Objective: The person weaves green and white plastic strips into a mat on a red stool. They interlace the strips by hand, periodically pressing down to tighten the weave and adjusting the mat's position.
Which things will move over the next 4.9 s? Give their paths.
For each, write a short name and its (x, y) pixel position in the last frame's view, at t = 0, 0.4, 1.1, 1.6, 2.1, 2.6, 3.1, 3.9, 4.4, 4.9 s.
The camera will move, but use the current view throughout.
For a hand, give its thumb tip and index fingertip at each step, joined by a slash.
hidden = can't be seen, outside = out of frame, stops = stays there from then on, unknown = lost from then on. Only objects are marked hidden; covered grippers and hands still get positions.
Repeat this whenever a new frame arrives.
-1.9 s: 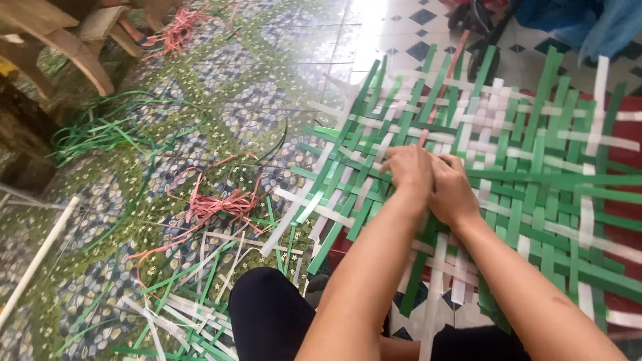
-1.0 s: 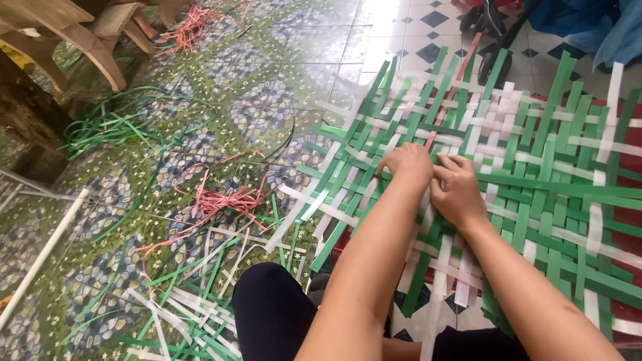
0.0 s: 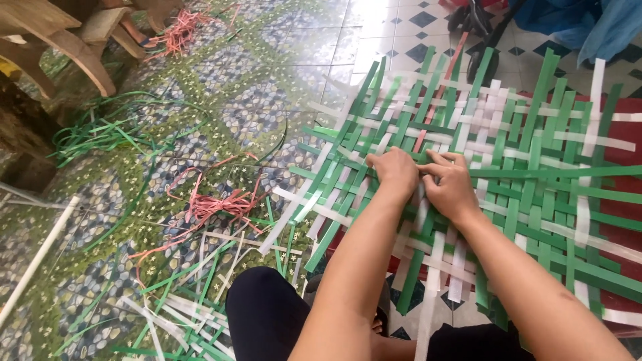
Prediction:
long green plastic strip: (555, 173) (554, 184) (557, 179) (554, 185) (551, 186) (552, 188) (566, 192) (598, 196) outside outside
left hand: (409, 163)/(399, 165) (403, 168)/(397, 172) (402, 164)/(397, 165) (416, 170)/(412, 154) (430, 171)/(428, 161) (429, 173)/(427, 161) (430, 176)/(430, 162) (427, 175)/(420, 152) (462, 187)/(471, 177) (506, 271)/(492, 202)
right hand: (428, 177)/(417, 169) (422, 178)/(409, 167) (423, 180)/(404, 169) (427, 177)/(428, 145) (435, 177)/(437, 144) (436, 174)/(434, 148) (460, 162)/(457, 140) (562, 195)/(567, 194) outside (635, 259)/outside

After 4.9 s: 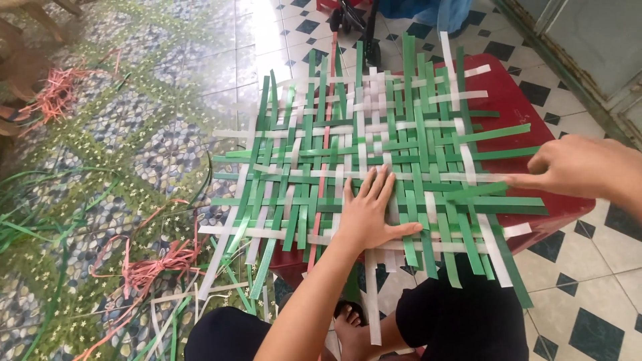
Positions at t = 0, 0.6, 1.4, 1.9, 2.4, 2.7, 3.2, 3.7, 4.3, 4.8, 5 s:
long green plastic strip: (592, 175) (613, 177) (621, 198) (622, 196) (616, 194) (609, 194) (589, 191) (565, 179) (567, 204) (563, 196) (562, 194)
left hand: (420, 227)/(394, 172) (422, 226)/(395, 171) (420, 227)/(395, 172) (422, 228)/(396, 173) (422, 227)/(396, 172) (421, 229)/(407, 186) (412, 211)/(403, 210) (402, 208)/(405, 213) (424, 211)/(408, 212) (416, 210)/(411, 213) (415, 212)/(410, 215)
right hand: (500, 182)/(543, 194) (522, 185)/(560, 206) (518, 202)/(559, 218) (503, 197)/(524, 206) (500, 192)/(537, 213) (533, 187)/(580, 209) (477, 198)/(511, 212) (448, 193)/(483, 187) (436, 202)/(477, 191) (434, 203)/(478, 199) (433, 202)/(479, 198)

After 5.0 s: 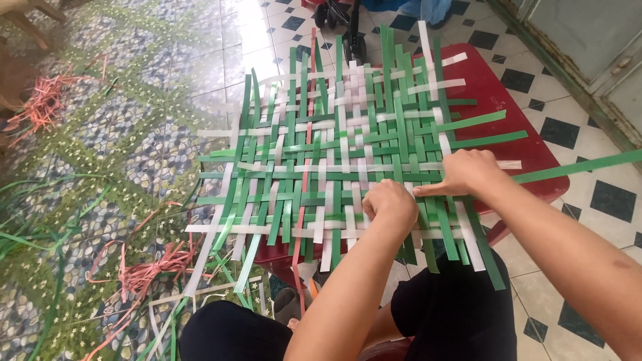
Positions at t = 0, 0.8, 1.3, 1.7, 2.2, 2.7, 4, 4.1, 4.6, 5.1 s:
long green plastic strip: (528, 178) (531, 177) (532, 176) (532, 175) (534, 176) (534, 177) (527, 173) (528, 174) (520, 178) (514, 181)
left hand: (395, 203)/(391, 206) (398, 196)/(391, 201) (385, 197)/(383, 201) (378, 192)/(381, 195) (386, 201)/(397, 180) (384, 205)/(397, 192) (387, 208)/(404, 180) (385, 208)/(398, 170) (392, 223)/(389, 176) (388, 221)/(383, 174)
right hand: (411, 192)/(456, 186) (415, 198)/(447, 178) (412, 198)/(455, 184) (420, 188)/(450, 177) (422, 190)/(451, 175) (420, 194)/(455, 174) (415, 193)/(453, 175) (414, 195)/(454, 173) (417, 196)/(452, 184) (479, 186)/(507, 195)

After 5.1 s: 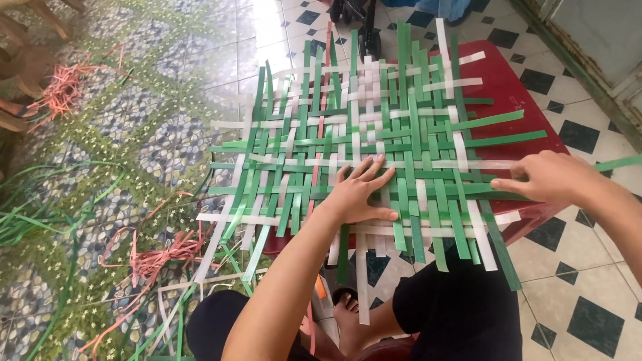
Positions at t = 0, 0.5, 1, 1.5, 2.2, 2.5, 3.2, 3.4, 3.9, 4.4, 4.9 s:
long green plastic strip: (530, 180) (513, 188) (510, 186) (507, 186) (489, 187) (480, 188) (479, 187) (474, 186) (469, 188) stops
left hand: (397, 217)/(395, 170) (397, 217)/(395, 169) (396, 218)/(390, 164) (392, 216)/(373, 149) (369, 213)/(366, 179) (369, 213)/(358, 156) (345, 217)/(350, 175) (345, 215)/(350, 179) (347, 203)/(351, 177) (350, 197)/(341, 184) (356, 197)/(341, 199)
right hand: (492, 184)/(521, 195) (472, 189)/(500, 203) (467, 184)/(476, 197) (485, 179)/(513, 198) (478, 177)/(507, 199) (469, 181)/(491, 200) (489, 182)/(519, 196) (489, 183)/(520, 194) (386, 190)/(387, 184) (359, 196)/(363, 190) (358, 194)/(365, 186)

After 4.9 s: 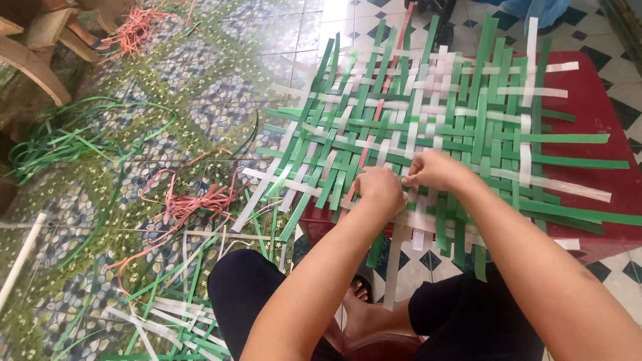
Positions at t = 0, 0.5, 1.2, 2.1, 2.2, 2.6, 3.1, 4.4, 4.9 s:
left hand: (399, 188)/(382, 187) (395, 188)/(383, 186) (402, 185)/(383, 186) (393, 205)/(375, 191) (393, 205)/(374, 190) (372, 204)/(359, 164) (370, 197)/(351, 154) (355, 183)/(351, 169) (360, 184)/(345, 166)
right hand: (402, 186)/(410, 180) (401, 185)/(419, 183) (402, 185)/(422, 179) (398, 187)/(427, 188) stops

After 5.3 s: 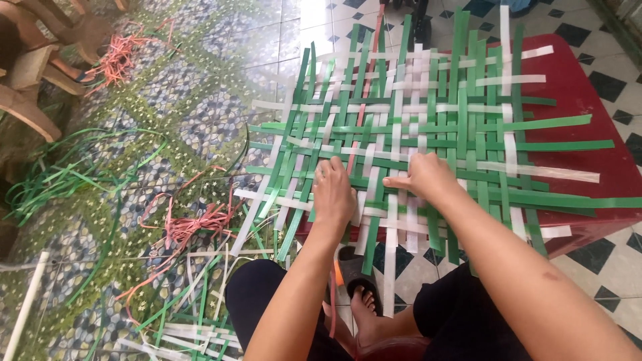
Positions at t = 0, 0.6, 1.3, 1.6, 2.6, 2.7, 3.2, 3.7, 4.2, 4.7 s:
left hand: (350, 192)/(339, 172) (339, 194)/(333, 173) (345, 193)/(340, 183) (346, 195)/(340, 184) (343, 184)/(336, 184) (343, 183)/(338, 184) (346, 185)/(339, 190) (344, 185)/(336, 185) (354, 189)/(335, 180) (354, 192)/(334, 180)
right hand: (386, 184)/(415, 193) (388, 183)/(412, 188) (396, 193)/(415, 189) (395, 191)/(413, 188) (396, 191)/(413, 186) (394, 190)/(412, 187) (391, 188)/(410, 185) (391, 188)/(410, 185) (361, 175)/(378, 170) (351, 181)/(363, 178)

